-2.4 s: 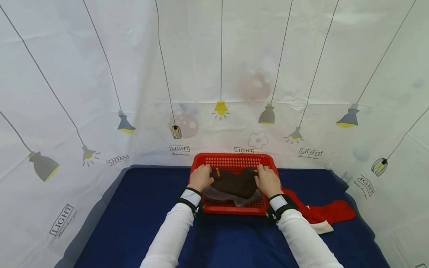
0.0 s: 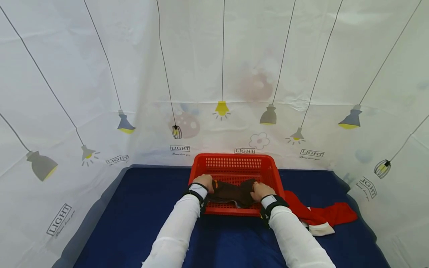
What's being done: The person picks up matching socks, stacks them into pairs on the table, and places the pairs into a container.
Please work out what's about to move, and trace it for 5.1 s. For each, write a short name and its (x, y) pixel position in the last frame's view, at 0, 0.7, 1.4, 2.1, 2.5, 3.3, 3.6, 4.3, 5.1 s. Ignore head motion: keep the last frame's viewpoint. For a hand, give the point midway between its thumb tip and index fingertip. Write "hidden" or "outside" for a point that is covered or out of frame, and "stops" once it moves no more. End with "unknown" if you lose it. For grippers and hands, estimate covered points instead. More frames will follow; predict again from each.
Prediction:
red Santa sock: (308, 214) (308, 214) (308, 214) (308, 214) (308, 214) (308, 214) (308, 214) (308, 214) (297, 211)
left hand: (212, 187) (217, 188) (218, 194) (218, 212) (219, 224) (220, 237) (218, 236) (216, 235) (215, 234)
right hand: (251, 189) (248, 186) (244, 194) (247, 219) (248, 229) (257, 233) (267, 226) (293, 210) (296, 213)

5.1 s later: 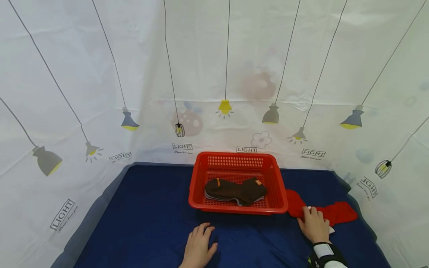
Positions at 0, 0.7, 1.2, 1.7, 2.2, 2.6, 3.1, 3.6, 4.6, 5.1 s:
red Santa sock: (300, 208) (301, 210) (294, 217) (283, 222) (273, 226) (264, 226) (248, 227) (232, 227) (234, 229) (240, 231)
right hand: (297, 212) (296, 214) (290, 221) (278, 225) (266, 227) (257, 228) (243, 228) (231, 224) (234, 225) (246, 234)

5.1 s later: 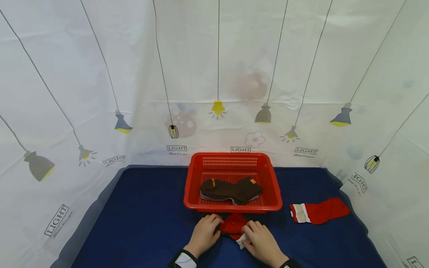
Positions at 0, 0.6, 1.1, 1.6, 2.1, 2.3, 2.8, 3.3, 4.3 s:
red Santa sock: (234, 227) (235, 226) (235, 227) (230, 223) (226, 221) (226, 220) (232, 227) (238, 230) (236, 234)
left hand: (222, 222) (226, 225) (226, 225) (222, 221) (215, 218) (210, 217) (213, 227) (211, 231) (209, 232)
right hand: (242, 233) (241, 241) (242, 237) (243, 227) (241, 223) (241, 223) (251, 227) (260, 228) (260, 230)

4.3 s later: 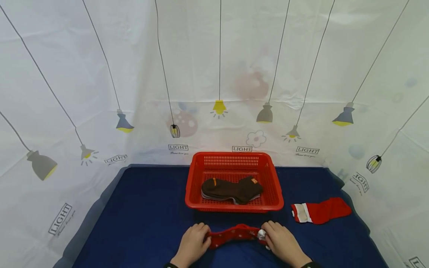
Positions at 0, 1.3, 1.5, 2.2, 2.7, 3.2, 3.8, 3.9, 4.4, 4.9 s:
right hand: (261, 229) (264, 223) (264, 224) (264, 224) (264, 229) (263, 238) (264, 238) (263, 235) (260, 232) (261, 230)

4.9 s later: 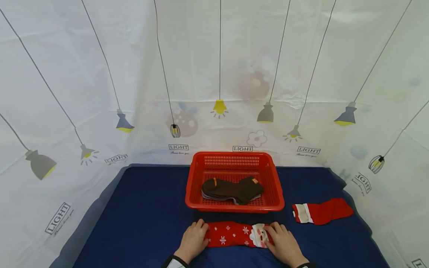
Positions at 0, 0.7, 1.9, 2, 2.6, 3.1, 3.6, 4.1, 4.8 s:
red Santa sock: (322, 212) (322, 212) (322, 212) (322, 212) (327, 212) (328, 214) (324, 219) (317, 223) (300, 225)
right hand: (261, 231) (279, 214) (293, 210) (294, 210) (299, 209) (300, 210) (296, 217) (288, 223) (271, 225)

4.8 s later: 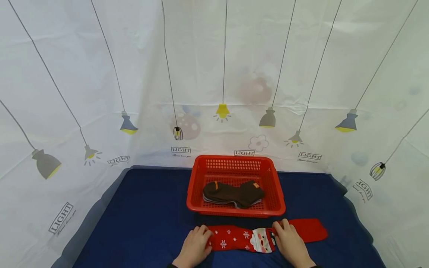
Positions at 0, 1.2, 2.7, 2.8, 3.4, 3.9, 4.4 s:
red Santa sock: (300, 230) (266, 229) (214, 221) (209, 221) (206, 229) (218, 229) (233, 232)
left hand: (213, 238) (215, 237) (209, 238) (208, 238) (203, 237) (209, 238) (212, 241)
right hand: (271, 230) (238, 231) (212, 215) (208, 214) (204, 212) (228, 217) (251, 222)

